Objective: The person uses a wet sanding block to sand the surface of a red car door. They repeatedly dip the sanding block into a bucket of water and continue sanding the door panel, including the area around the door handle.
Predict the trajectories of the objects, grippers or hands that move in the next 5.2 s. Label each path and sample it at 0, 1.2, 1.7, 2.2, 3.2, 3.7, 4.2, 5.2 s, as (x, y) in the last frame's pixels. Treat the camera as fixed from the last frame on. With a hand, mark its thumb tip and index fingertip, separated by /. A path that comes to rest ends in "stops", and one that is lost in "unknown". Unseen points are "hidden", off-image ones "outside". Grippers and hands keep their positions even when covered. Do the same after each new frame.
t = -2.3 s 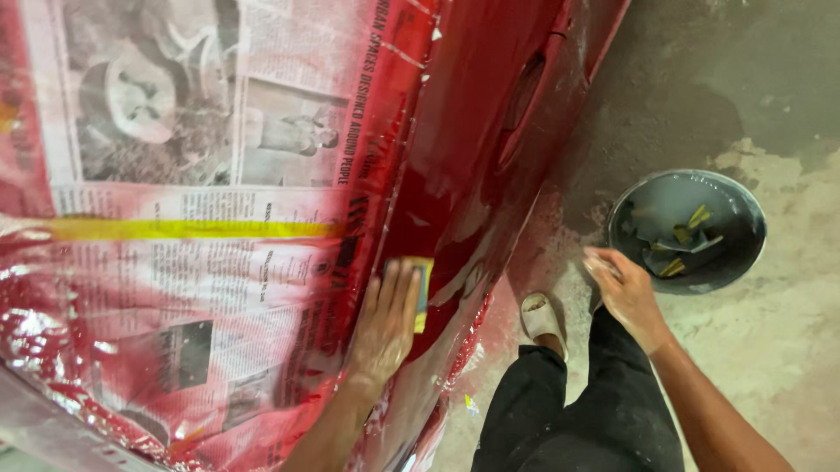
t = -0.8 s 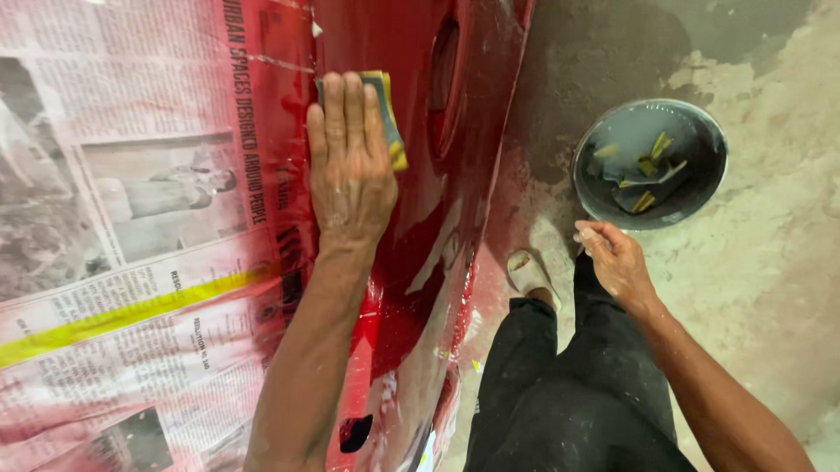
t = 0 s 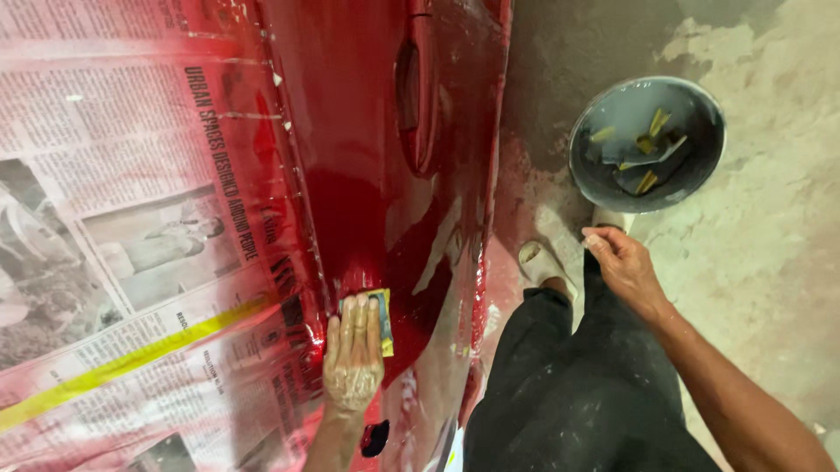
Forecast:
yellow sanding block with grey sandpaper: (371, 323) (363, 185) (355, 191) (376, 219) (423, 255) (418, 278) (401, 276) (371, 284)
left hand: (375, 324)/(374, 288) (366, 216)/(358, 180) (361, 226)/(342, 194) (384, 247)/(372, 213) (434, 294)/(406, 265) (422, 298)/(407, 273) (410, 309)/(391, 282) (390, 299)/(363, 267)
right hand: (581, 225)/(577, 217) (571, 228)/(568, 219) (563, 233)/(561, 224) (554, 234)/(554, 227) (533, 252)/(532, 243) (522, 259)/(522, 249) (528, 260)/(528, 251) (539, 257)/(541, 249)

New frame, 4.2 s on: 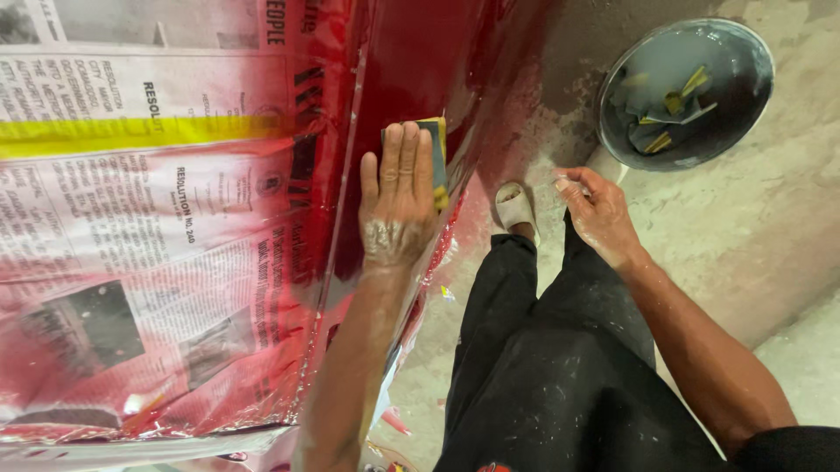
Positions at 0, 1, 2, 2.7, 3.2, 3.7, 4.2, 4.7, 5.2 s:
yellow sanding block with grey sandpaper: (419, 164) (387, 162) (380, 229) (386, 214) (383, 208) (380, 201) (415, 136) (531, 176) (655, 220)
left hand: (419, 206)/(406, 168) (403, 187)/(382, 137) (395, 222)/(384, 180) (394, 225)/(389, 188) (429, 133)/(413, 68) (405, 148)/(388, 95) (425, 160)/(408, 116) (487, 218)/(488, 191) (661, 208)/(666, 184)
right hand: (561, 182)/(558, 174) (571, 183)/(571, 176) (582, 192)/(579, 184) (584, 185)/(583, 178) (620, 148)/(619, 147) (671, 138)/(661, 125) (644, 200)/(638, 184) (557, 269)/(552, 253) (685, 229)/(664, 199)

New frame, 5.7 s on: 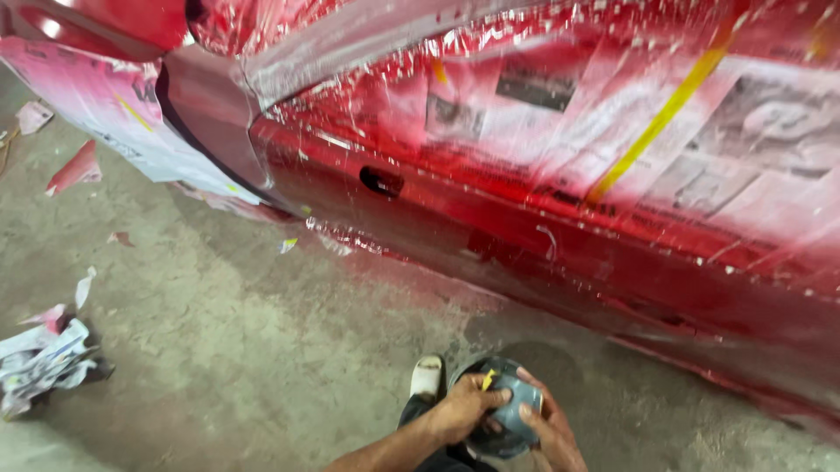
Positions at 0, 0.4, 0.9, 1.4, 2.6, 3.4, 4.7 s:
yellow sanding block with grey sandpaper: (512, 400) (513, 380) (561, 336) (550, 256) (565, 256) (535, 243) (470, 215)
left hand: (509, 392)/(515, 393) (504, 365)/(508, 365) (566, 339)/(539, 319) (492, 396)/(480, 387) outside/(434, 467) outside outside
right hand: (520, 405)/(519, 377) (528, 363)/(497, 354) (568, 350)/(548, 325) (571, 265)/(542, 240) (567, 271)/(555, 235) (530, 262)/(523, 223) (459, 234)/(446, 194)

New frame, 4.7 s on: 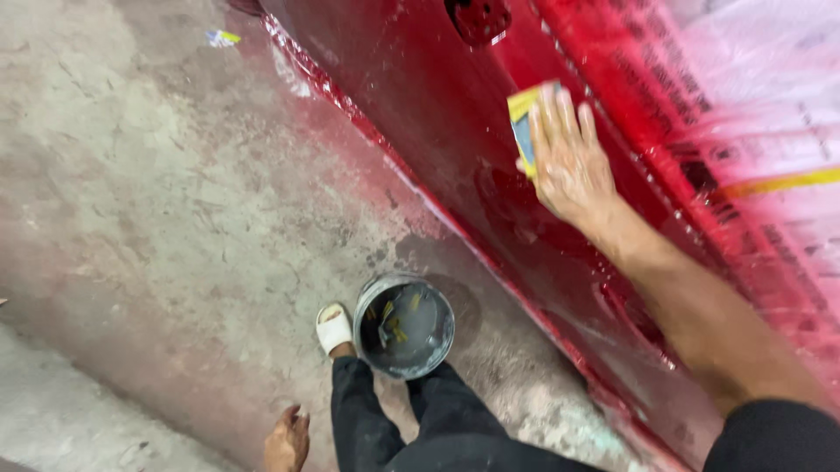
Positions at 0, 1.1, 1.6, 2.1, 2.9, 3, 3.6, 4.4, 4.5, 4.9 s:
yellow sanding block with grey sandpaper: (539, 127) (522, 88) (521, 85) (520, 91) (501, 86) (507, 96) (600, 203) (510, 103) (516, 111) (493, 104)
left hand: (309, 403)/(298, 392) (307, 407)/(295, 399) (314, 400)/(305, 391) (315, 404)/(305, 394) (314, 410)/(304, 400) (314, 408)/(304, 399) (324, 406)/(313, 395) stops
right hand: (509, 144)/(529, 82) (495, 130)/(532, 72) (503, 127)/(533, 68) (501, 131)/(525, 71) (487, 132)/(509, 79) (493, 139)/(511, 84) (570, 221)/(599, 172) (491, 140)/(518, 81) (503, 152)/(521, 98) (482, 137)/(498, 102)

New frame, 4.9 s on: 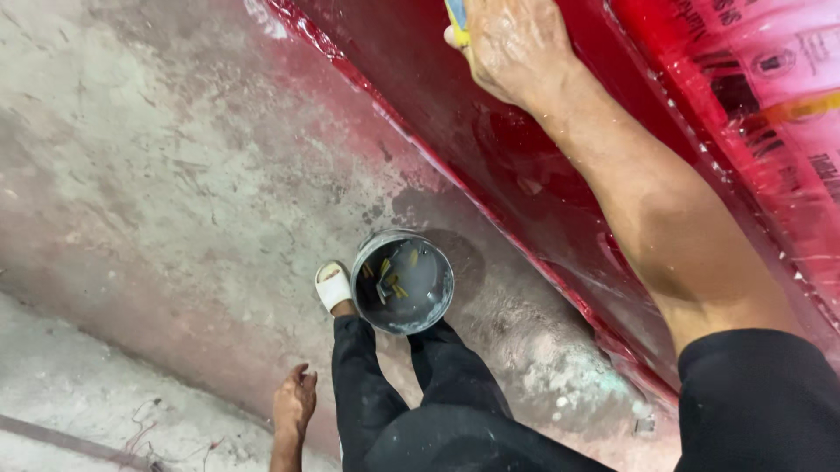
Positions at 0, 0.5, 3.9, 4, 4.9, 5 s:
yellow sanding block with grey sandpaper: (472, 13) (505, 11) outside outside outside outside
right hand: (461, 56)/(480, 12) (487, 58)/outside outside outside (513, 39)/outside (502, 21)/outside

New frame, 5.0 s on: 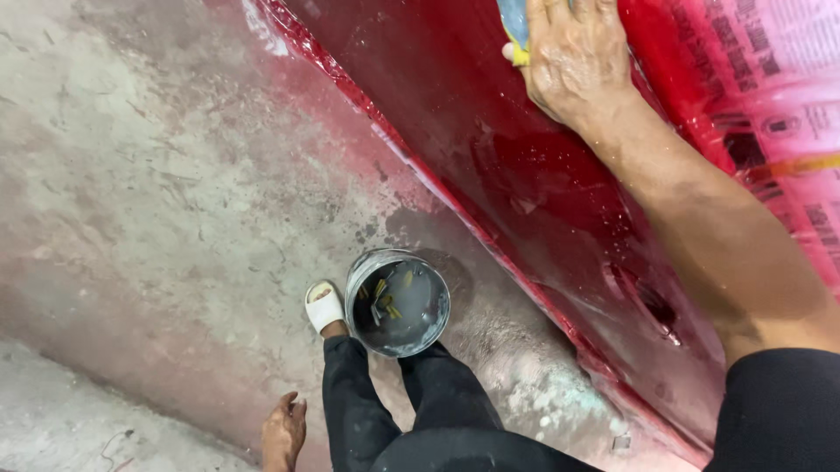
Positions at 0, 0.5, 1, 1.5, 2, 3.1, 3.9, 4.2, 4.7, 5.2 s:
yellow sanding block with grey sandpaper: (532, 21) (618, 181) (562, 106) (547, 88) (594, 138) (610, 175) (567, 110) (511, 62) (516, 62) (566, 85)
left hand: (308, 385)/(297, 375) (316, 375)/(306, 364) (318, 371)/(307, 361) (324, 363)/(314, 352) (320, 383)/(308, 373) (324, 372)/(312, 361) (325, 383)/(315, 373) stops
right hand: (523, 66)/outside (575, 186)/(606, 132) (524, 130)/(549, 61) (512, 120)/(537, 49) (548, 162)/(585, 101) (576, 200)/(611, 152) (541, 137)/(558, 75) (505, 99)/(518, 60) (509, 96)/(524, 47) (533, 111)/(555, 50)

